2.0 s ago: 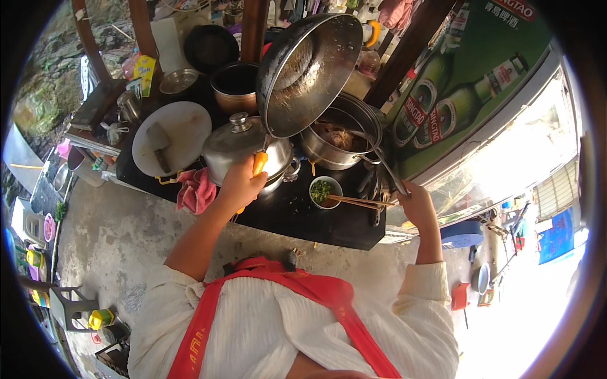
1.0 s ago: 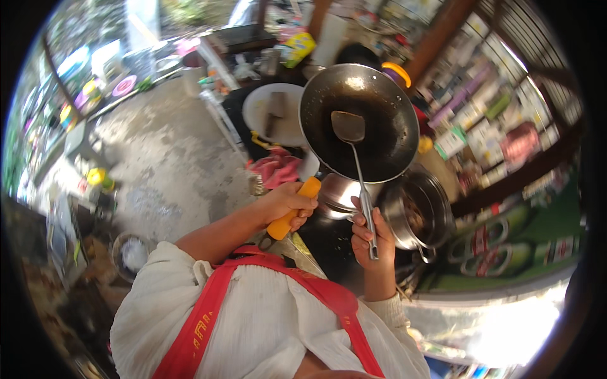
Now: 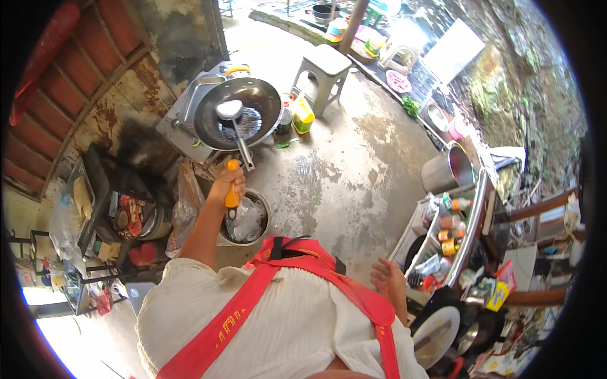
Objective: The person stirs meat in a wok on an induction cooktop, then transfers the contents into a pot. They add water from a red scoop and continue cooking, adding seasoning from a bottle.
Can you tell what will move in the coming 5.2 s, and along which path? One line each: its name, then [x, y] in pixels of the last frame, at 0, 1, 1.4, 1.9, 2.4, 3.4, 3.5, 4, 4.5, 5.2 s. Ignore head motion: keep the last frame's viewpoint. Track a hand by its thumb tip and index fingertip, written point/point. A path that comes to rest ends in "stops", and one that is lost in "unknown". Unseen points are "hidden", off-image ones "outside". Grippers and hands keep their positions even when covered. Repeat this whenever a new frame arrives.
wok with orange handle: [239, 114] [193, 103] [211, 94] hidden hidden hidden hidden [201, 91] stops
metal spatula: [236, 129] [206, 110] hidden hidden hidden hidden hidden [212, 109] [212, 109] hidden
two-handled steel pot with meat: outside outside outside outside outside hidden hidden [454, 367] [453, 257] [497, 216]
left hand: [238, 171]/[236, 175] [211, 140]/[213, 144] [254, 119]/[248, 115] [409, 278]/[413, 275] outside unknown
right hand: [395, 261]/[381, 260] [373, 215]/[368, 220] [362, 278]/[355, 279] outside outside unknown

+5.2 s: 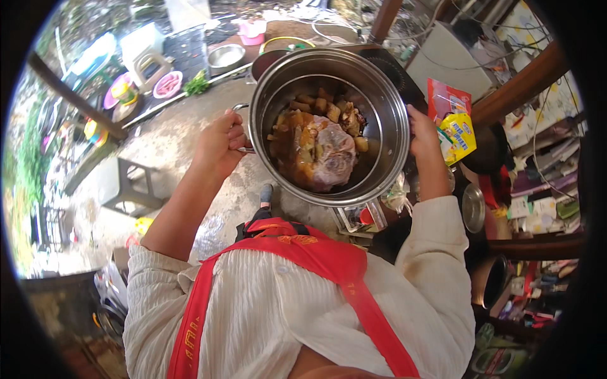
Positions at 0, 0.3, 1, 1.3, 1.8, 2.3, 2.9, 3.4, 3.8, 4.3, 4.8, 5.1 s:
two-handled steel pot with meat: [329, 128] [358, 89] [393, 77] [390, 67] [374, 48] stops
red plastic water scoop: [285, 77] [285, 77] [285, 77] [285, 77] [285, 77] [285, 77] [283, 79] [284, 80] [274, 56] outside outside outside
left hand: [231, 109]/[234, 119] [288, 56]/[290, 62] [347, 40]/[348, 43] [351, 30]/[352, 32] [271, 53]/[272, 58] [188, 107]/[187, 112] [195, 108]/[196, 112] [205, 108]/[206, 111] [204, 100]/[205, 103] [203, 77]/[206, 79] [219, 64]/[223, 66] [244, 62]/[248, 63]
right hand: [407, 104]/[399, 107] [427, 94]/[423, 97] [440, 93]/[437, 95] [438, 87]/[434, 88] [417, 54]/[420, 59] [265, 88]/[268, 93] [282, 103]/[287, 105] [280, 104]/[283, 104] [269, 83]/[270, 84] [259, 28]/[262, 30] outside [386, 28]/[386, 32]

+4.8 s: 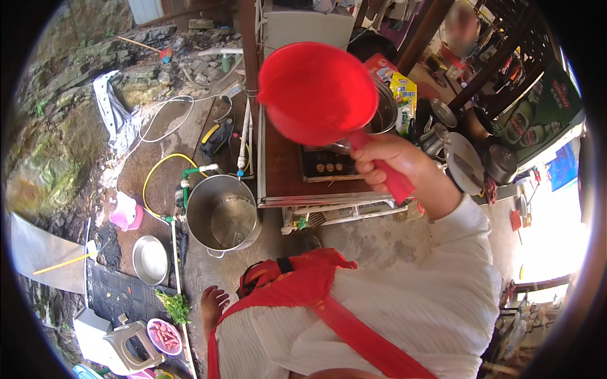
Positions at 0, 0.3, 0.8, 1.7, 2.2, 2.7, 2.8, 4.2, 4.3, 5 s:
red plastic water scoop: [318, 94] [397, 68] [392, 66] [373, 64] [386, 61] [409, 68] [426, 74] [446, 109] stops
left hand: [215, 291]/[215, 286] [241, 263]/[239, 258] [255, 216]/[256, 214] [258, 222]/[259, 221] [293, 164]/[290, 161] [280, 105]/[284, 112] [283, 112]/[280, 116] [375, 187]/[388, 170] [376, 187]/[390, 170] [366, 188]/[378, 169]
right hand: [357, 153]/[357, 155] [408, 107]/[411, 112] [405, 100]/[406, 103] [392, 108]/[396, 109] [399, 107]/[403, 96] [412, 93]/[408, 95] [432, 104]/[424, 105] [448, 158]/[441, 158] stops

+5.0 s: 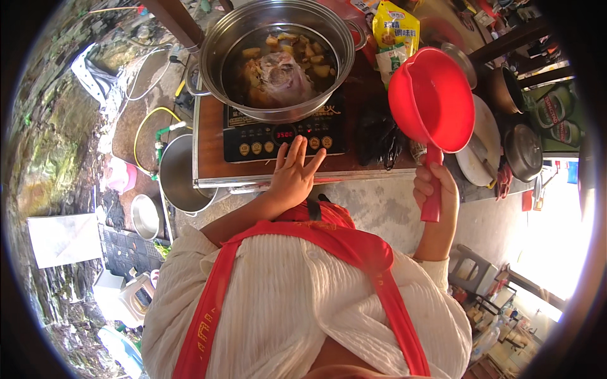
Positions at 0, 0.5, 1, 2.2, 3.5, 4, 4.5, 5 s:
red plastic water scoop: [432, 100] [427, 77] [131, 148] [207, 165] [203, 138] [204, 143] [209, 142] [216, 146]
large metal stockpot: [185, 175] [185, 175] [185, 175] [193, 167] [198, 150] stops
tap handle with blue cap: [195, 138] [195, 138] [195, 138] [195, 138] [209, 136] [216, 136] [213, 139] [217, 143]
left hand: [310, 174]/[324, 152] [290, 188]/[293, 163] [182, 241]/[182, 233] [194, 208]/[199, 208] [201, 152]/[202, 147] [209, 143]/[205, 138] [196, 149]/[194, 138] [193, 167]/[193, 163]
right hand: [434, 162]/[423, 158] [433, 158]/[421, 149] [159, 198]/[163, 189] [209, 184]/[212, 185] [204, 171]/[208, 173] stops

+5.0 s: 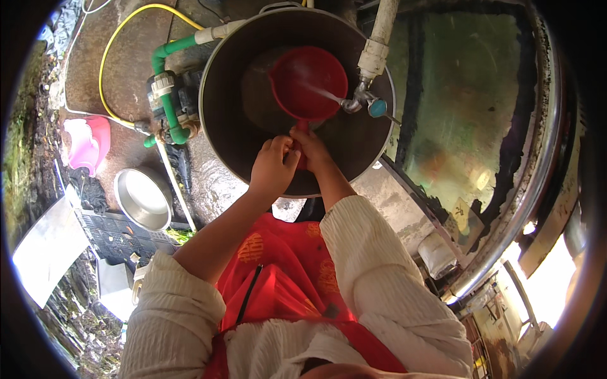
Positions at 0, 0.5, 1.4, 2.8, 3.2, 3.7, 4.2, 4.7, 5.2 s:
red plastic water scoop: [308, 83] [306, 81] [305, 81] [310, 99] stops
left hand: [298, 153]/[293, 138] [388, 133]/[395, 113] [398, 132]/[390, 114] [396, 124]/[388, 111] [403, 120]/[387, 109] [404, 115]/[389, 105] [408, 114]/[387, 102] [404, 111]/[386, 101] [403, 111]/[387, 103]
right hand: [292, 130]/[292, 129] [290, 132]/[294, 129] [291, 133]/[294, 129] [309, 174]/[307, 164] [308, 172]/[309, 161] [312, 171]/[312, 158] [307, 170]/[312, 159] [316, 163]/[312, 155] [317, 164]/[313, 156]

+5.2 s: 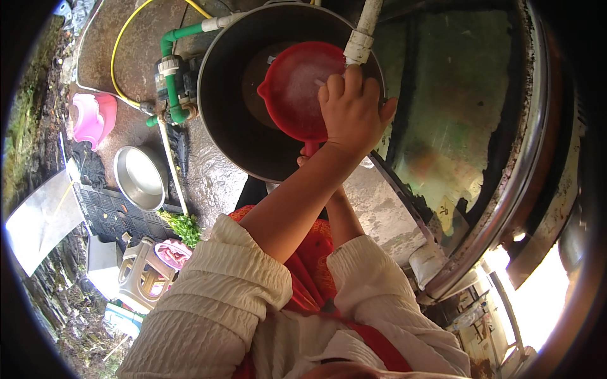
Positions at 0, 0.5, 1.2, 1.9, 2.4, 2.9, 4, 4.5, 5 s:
red plastic water scoop: [306, 91] [306, 91] [307, 89] [304, 87] [305, 86] [307, 85] [279, 97] [252, 129] hidden
left hand: [389, 104]/[372, 94] [388, 104]/[373, 92] [388, 104]/[373, 93] [387, 105]/[373, 93] [387, 107]/[375, 96] [383, 113]/[373, 98] [243, 190]/[237, 156] [176, 242]/[168, 227] [158, 234]/[152, 218]
right hand: [305, 153]/[303, 147] [299, 159]/[304, 149] [301, 156]/[303, 146] [295, 157]/[302, 145] [296, 152]/[303, 144] [305, 146]/[303, 139] [285, 166]/[288, 161] [267, 233]/[272, 223] outside

